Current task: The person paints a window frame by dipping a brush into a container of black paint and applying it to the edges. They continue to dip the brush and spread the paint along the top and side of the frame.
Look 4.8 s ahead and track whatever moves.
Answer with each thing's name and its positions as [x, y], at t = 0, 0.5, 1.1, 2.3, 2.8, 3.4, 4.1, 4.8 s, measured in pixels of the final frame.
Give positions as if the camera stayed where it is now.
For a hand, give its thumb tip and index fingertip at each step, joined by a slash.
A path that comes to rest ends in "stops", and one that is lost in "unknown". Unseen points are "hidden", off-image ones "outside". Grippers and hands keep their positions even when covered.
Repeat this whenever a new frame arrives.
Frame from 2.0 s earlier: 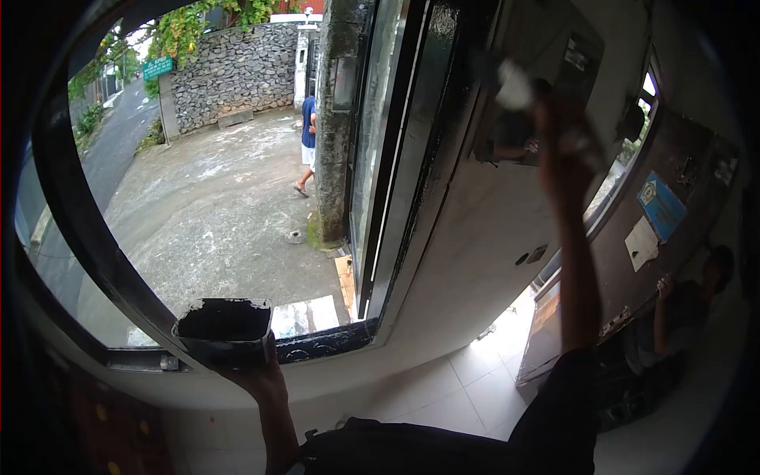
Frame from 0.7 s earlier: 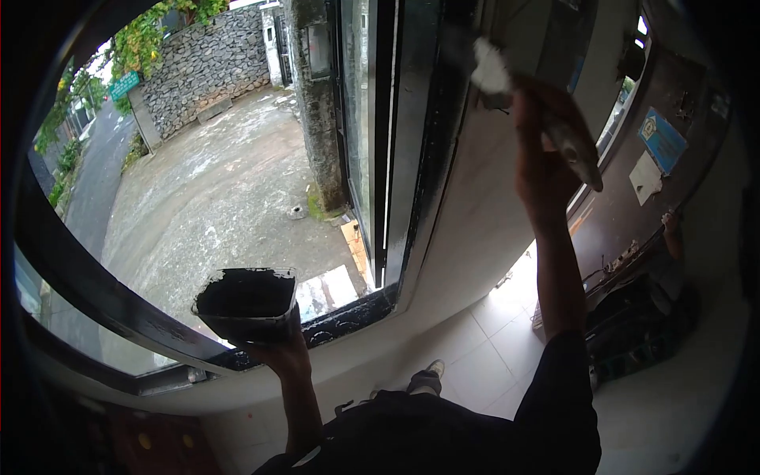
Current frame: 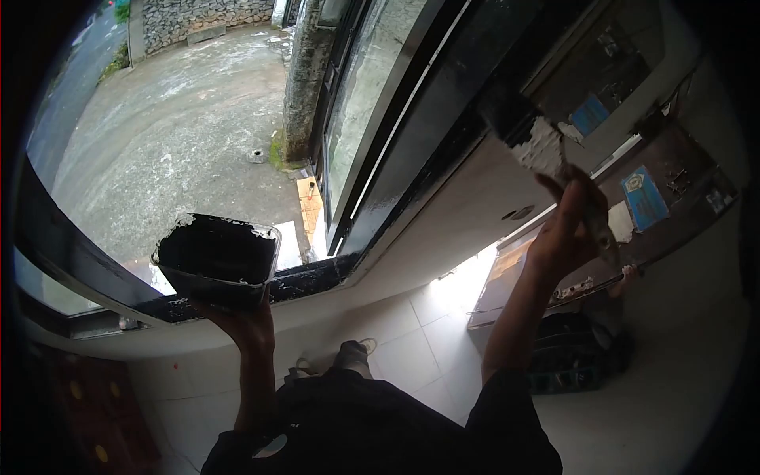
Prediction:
plastic tub of black paint: [217, 259] [212, 264] [212, 264] [212, 267] [214, 268] [213, 269] [212, 271] [222, 327]
paintbrush with white handle: [553, 166] [548, 164] [518, 173] [443, 225] [442, 204] [458, 201] [389, 255] [466, 227]
left hand: [188, 303]/[198, 267] [185, 309]/[192, 273] [184, 307]/[199, 270] [192, 310]/[199, 279] [187, 316]/[205, 276] [184, 312]/[204, 270] [187, 316]/[201, 271] [196, 368]/[210, 323]
right hand: [571, 185]/[567, 169] [560, 177]/[555, 162] [526, 189]/[526, 174] [445, 224]/[443, 214] [443, 218]/[443, 207] [462, 214]/[464, 200] [388, 267]/[388, 258] [460, 240]/[467, 227]

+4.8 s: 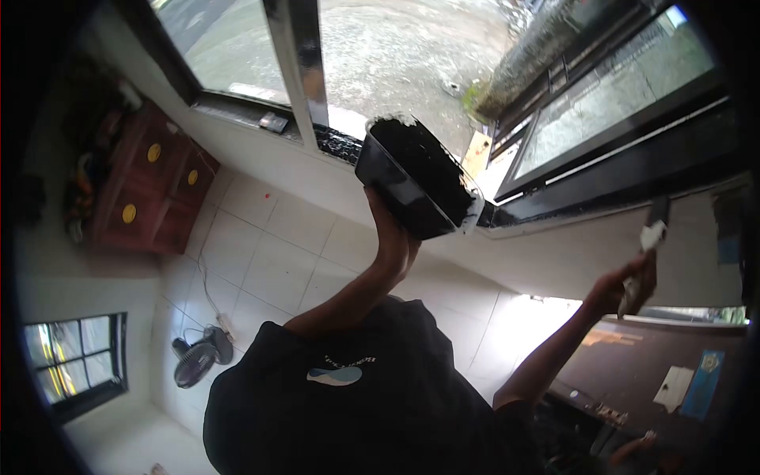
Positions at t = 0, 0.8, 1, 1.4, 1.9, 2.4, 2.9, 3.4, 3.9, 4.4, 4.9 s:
plastic tub of black paint: [417, 177] [436, 319] [437, 316] [422, 316] [433, 323] [434, 320] [448, 340] [421, 361] [420, 331] [435, 311] [449, 283]
paintbrush with white handle: [646, 252] [501, 444] [484, 456] [480, 444] [490, 445] [492, 430] [491, 426] [471, 427] [457, 423] [480, 419] [490, 364]
left hand: [365, 189]/[400, 168] [378, 335]/[398, 293] [378, 319]/[410, 296] [385, 333]/[412, 304] [405, 343]/[427, 315] [405, 350]/[422, 321] [408, 358]/[426, 332] [382, 363]/[403, 358] [364, 336]/[395, 312] [384, 287]/[427, 285] [397, 258]/[438, 251]
right hand: [639, 257]/[645, 253] [497, 436]/[502, 438] [480, 446]/[484, 449] [476, 439]/[481, 438] [487, 439]/[490, 438] [487, 425]/[487, 424] [490, 422]/[491, 419] [475, 425]/[475, 418] [453, 415]/[458, 414] [472, 407]/[485, 409] [476, 353]/[489, 352]

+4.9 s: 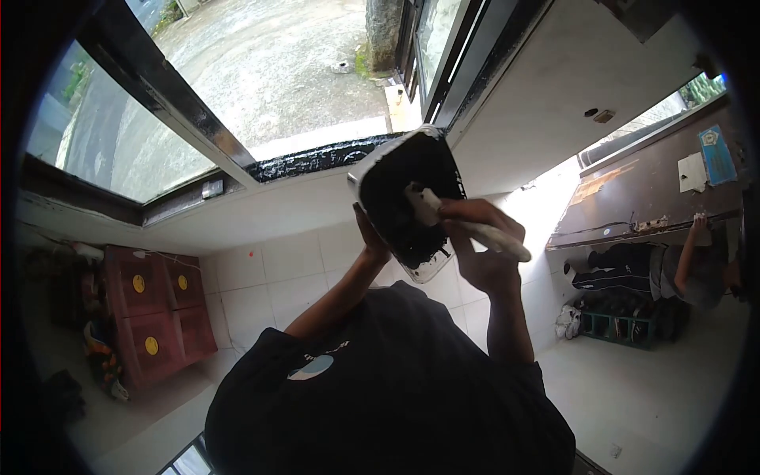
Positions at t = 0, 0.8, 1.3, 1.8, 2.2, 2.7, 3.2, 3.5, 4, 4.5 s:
plastic tub of black paint: [408, 199] [440, 96] [422, 64] [363, 118] [338, 122] [324, 119] [311, 117] [302, 124] [302, 119] [294, 117]
paintbrush with white handle: [461, 222] [559, 82] hidden hidden hidden hidden hidden hidden hidden hidden
left hand: [352, 207]/[385, 183] [380, 99]/[420, 86] [379, 82]/[402, 56] [350, 155]/[342, 125] [325, 169]/[319, 135] unknown
right hand: [444, 223]/[448, 210] [602, 111]/[597, 103] unknown

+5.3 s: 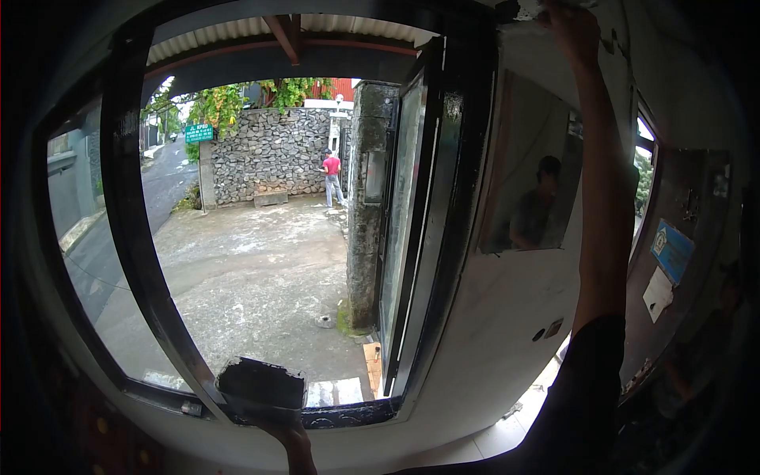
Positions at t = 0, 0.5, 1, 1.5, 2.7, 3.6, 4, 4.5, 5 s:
plastic tub of black paint: [261, 391] [265, 391] [269, 391] [273, 391] [280, 393] [287, 402] [265, 430] [268, 420] [276, 418]
paintbrush with white handle: [537, 9] [518, 26] [531, 100] [512, 215] [522, 149] [504, 230] [521, 197] [541, 154] [492, 263]
right hand: outside/[547, 11] [526, 11]/[533, 28] [530, 95]/[532, 91] [518, 199]/[515, 201] [524, 153]/[523, 158] [504, 225]/[500, 223] [555, 115]/[548, 115] [541, 153]/[536, 149] [497, 261]/[496, 255]

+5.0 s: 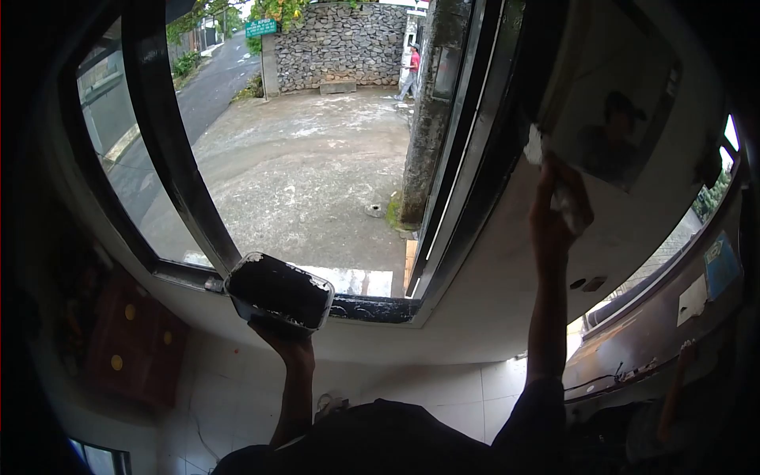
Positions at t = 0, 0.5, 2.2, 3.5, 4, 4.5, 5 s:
plastic tub of black paint: [279, 294] [270, 258] [316, 210] [302, 317] [305, 307] [308, 286] [311, 293]
paintbrush with white handle: [543, 166] [454, 295] [527, 319] [515, 252] [521, 240] [530, 237] [524, 217]
left hand: [250, 328]/[262, 298] [241, 278]/[256, 258] [311, 230]/[312, 204] [280, 338]/[300, 307] [282, 332]/[306, 302] [285, 309]/[307, 282] [284, 316]/[303, 287]
right hand: [549, 166]/[549, 158] [455, 293]/[457, 291] [533, 330]/[538, 324] [519, 251]/[523, 248] [520, 240]/[525, 238] [531, 239]/[537, 233] [525, 234]/[528, 224]

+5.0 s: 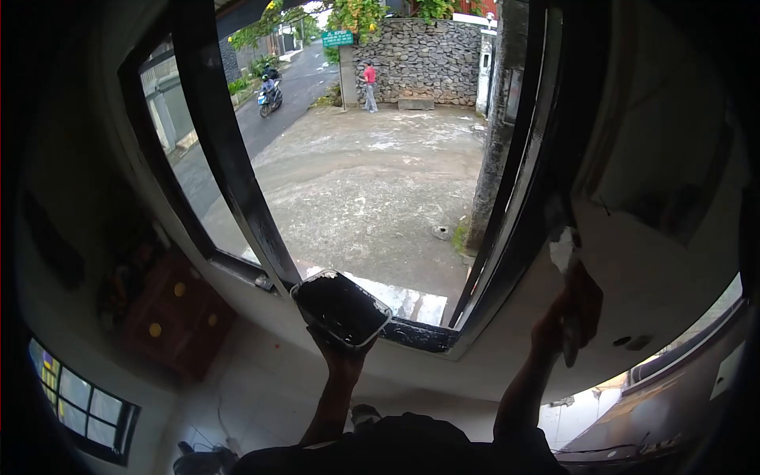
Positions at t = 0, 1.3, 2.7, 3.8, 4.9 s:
plastic tub of black paint: [341, 310] [360, 312] [357, 312] [354, 318] [352, 318]
paintbrush with white handle: [568, 267] [532, 314] [527, 315] [523, 325] [517, 331]
left hand: [308, 327]/[334, 303] [342, 330]/[358, 309] [337, 330]/[353, 309] [323, 338]/[354, 315] [322, 335]/[351, 312]
right hand: [565, 288]/[571, 276] [513, 323]/[525, 315] [522, 319]/[519, 322] [518, 330]/[516, 337] [512, 338]/[512, 337]

